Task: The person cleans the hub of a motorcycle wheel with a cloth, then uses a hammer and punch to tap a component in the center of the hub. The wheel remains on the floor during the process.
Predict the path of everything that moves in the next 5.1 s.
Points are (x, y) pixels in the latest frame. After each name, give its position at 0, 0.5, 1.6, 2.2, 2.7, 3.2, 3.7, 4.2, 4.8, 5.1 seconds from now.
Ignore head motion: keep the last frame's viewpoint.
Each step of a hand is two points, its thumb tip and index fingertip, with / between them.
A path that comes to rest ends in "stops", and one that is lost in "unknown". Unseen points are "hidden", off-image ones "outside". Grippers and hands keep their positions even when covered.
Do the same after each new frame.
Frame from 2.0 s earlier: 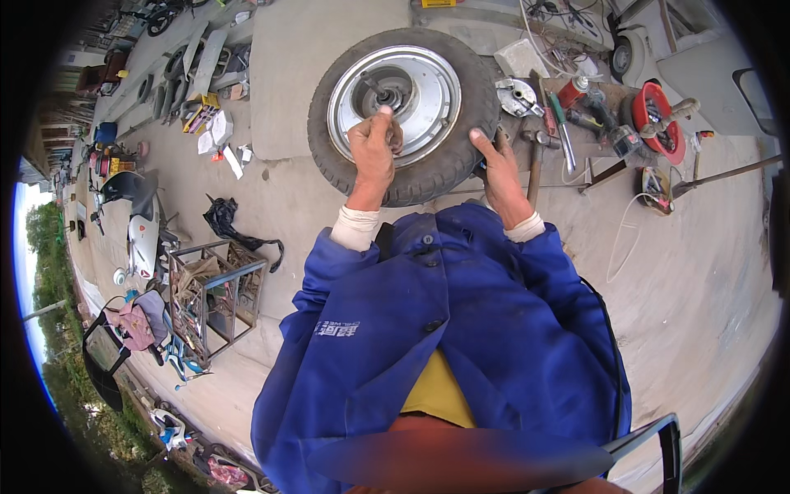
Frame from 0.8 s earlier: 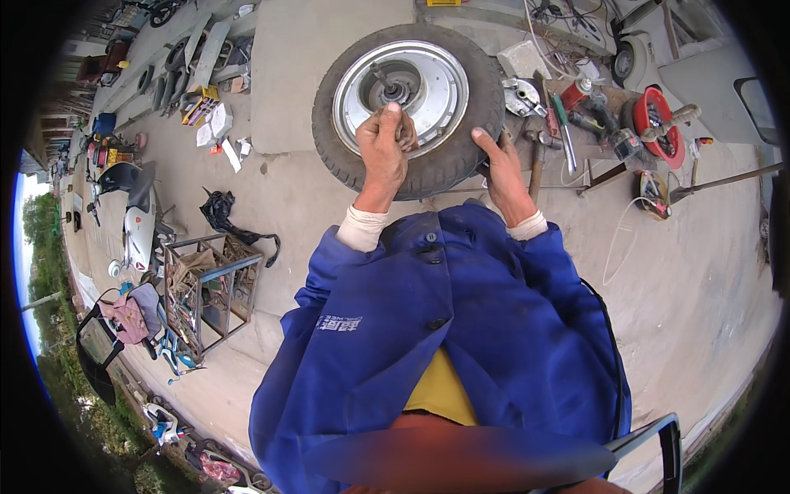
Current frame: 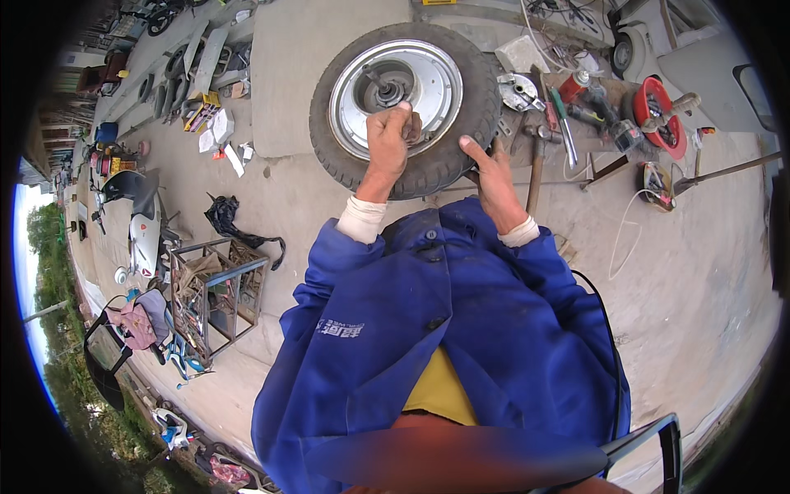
small brown cloth: (412, 126) (407, 125) (395, 132) (378, 136) (370, 133) (380, 128) (379, 133) (384, 132) (367, 133) (387, 136)
left hand: (399, 104)/(399, 131) (398, 103)/(397, 129) (389, 109)/(385, 136) (372, 114)/(375, 137) (363, 107)/(359, 138) (357, 100)/(364, 132) (356, 108)/(367, 135) (367, 121)/(383, 129) (375, 119)/(380, 137) (378, 106)/(375, 138)

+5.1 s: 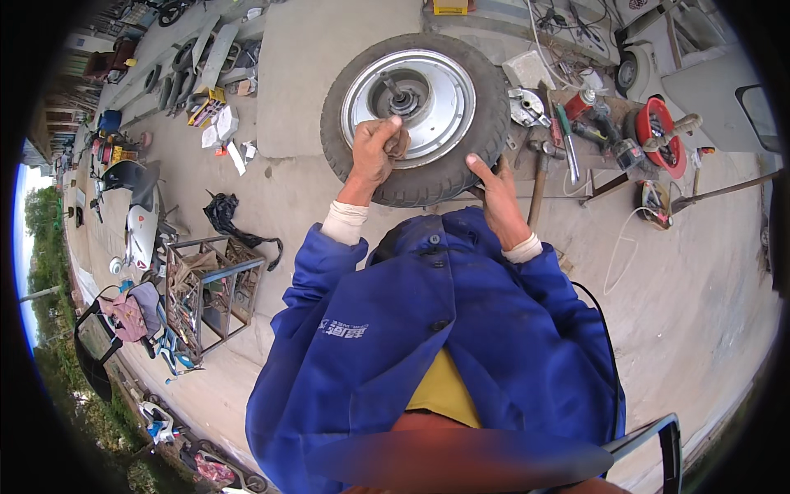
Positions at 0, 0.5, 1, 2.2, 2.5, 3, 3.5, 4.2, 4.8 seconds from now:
left hand: (391, 113)/(386, 145) (396, 115)/(384, 148) (379, 105)/(386, 136) (403, 116)/(400, 141) (407, 117)/(406, 141) (384, 116)/(391, 141) (386, 110)/(390, 143) (383, 111)/(393, 143) (381, 118)/(395, 139)
right hand: (471, 156)/(484, 143) (492, 120)/(491, 118) (476, 143)/(484, 134) (471, 151)/(474, 144) (485, 134)/(490, 123) (483, 140)/(493, 133) (480, 132)/(489, 122) (479, 142)/(488, 133) unknown

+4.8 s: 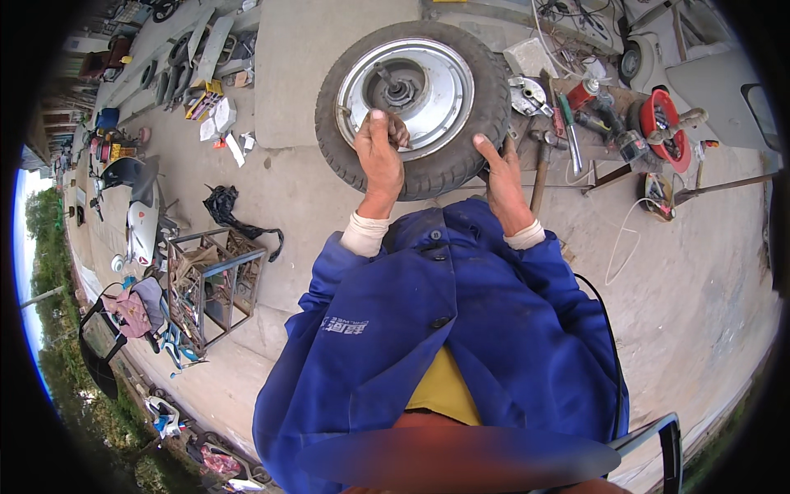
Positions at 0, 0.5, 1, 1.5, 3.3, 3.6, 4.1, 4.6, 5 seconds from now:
left hand: (377, 110)/(392, 131) (386, 106)/(400, 124) (404, 108)/(400, 126) (387, 106)/(387, 137) (372, 104)/(371, 139) (370, 104)/(381, 134) (371, 111)/(383, 135) (386, 114)/(391, 130) (386, 103)/(395, 126)

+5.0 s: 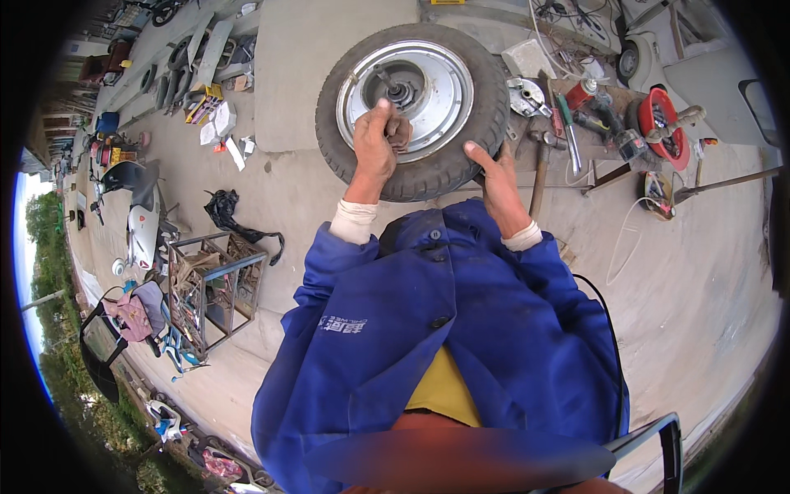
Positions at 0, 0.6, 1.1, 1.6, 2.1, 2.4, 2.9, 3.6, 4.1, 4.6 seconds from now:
small brown cloth: (399, 132) (396, 135) (384, 137) (377, 135) (374, 133) (367, 134) (391, 134) (396, 133) stops
left hand: (384, 106)/(394, 127) (384, 105)/(384, 135) (375, 107)/(367, 139) (370, 109)/(364, 139) (366, 110)/(364, 134) (353, 110)/(357, 136) (372, 109)/(377, 138) (378, 116)/(386, 137) (393, 107)/(393, 127) (383, 108)/(393, 133)
right hand: (468, 145)/(483, 130) (468, 144)/(479, 131) (480, 128)/(489, 117) (481, 125)/(491, 117) (478, 126)/(487, 115) (476, 126)/(486, 117) (465, 142)/(480, 128) stops

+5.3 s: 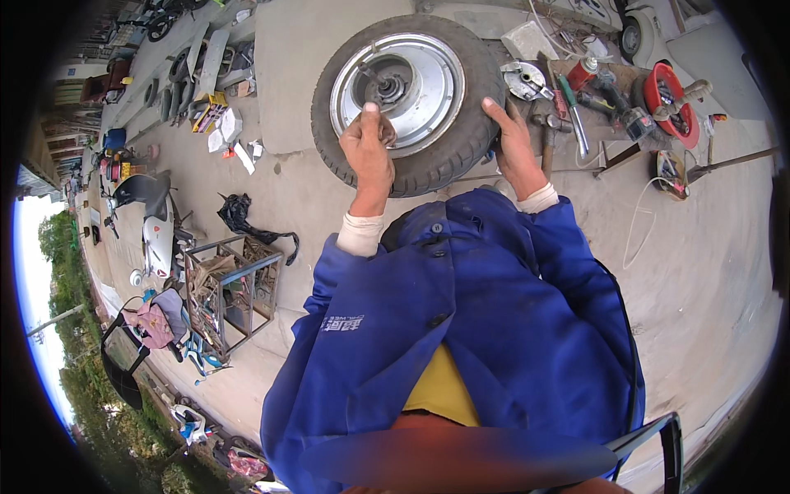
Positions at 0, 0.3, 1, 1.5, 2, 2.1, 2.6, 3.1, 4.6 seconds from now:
left hand: (374, 105)/(377, 135) (377, 117)/(377, 130) (376, 105)/(380, 132) (368, 106)/(385, 132) (370, 108)/(381, 129) (380, 100)/(380, 130) (371, 96)/(377, 130) (367, 100)/(377, 130) (376, 116)/(394, 145)
right hand: (487, 101)/(491, 94) (486, 103)/(490, 96) (484, 89)/(488, 84) (479, 88)/(485, 80) (479, 92)/(487, 83) (479, 92)/(489, 83) (474, 108)/(488, 98) (469, 120)/(487, 109) (496, 114)/(496, 111)

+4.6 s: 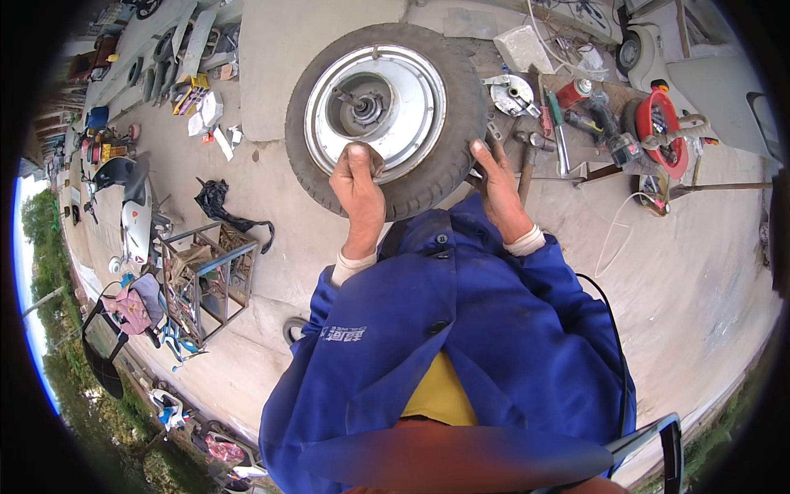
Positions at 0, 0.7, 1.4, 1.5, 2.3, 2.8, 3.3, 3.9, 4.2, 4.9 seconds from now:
small brown cloth: (374, 159) (371, 163) (349, 157) (347, 165) (368, 159) (357, 143) (374, 142) (401, 136) (394, 145) (393, 144)
left hand: (348, 144)/(365, 173) (360, 141)/(361, 170) (361, 148)/(359, 155) (362, 150)/(362, 154) (356, 130)/(351, 165) (330, 120)/(346, 152) (346, 121)/(361, 149) (387, 126)/(396, 144) (380, 118)/(380, 145) (368, 125)/(384, 144)
right hand: (474, 141)/(475, 131) (463, 119)/(465, 107) (454, 113)/(463, 97) (454, 114)/(464, 98) (456, 113)/(464, 98) (453, 115)/(465, 99) (446, 133)/(462, 109) unknown

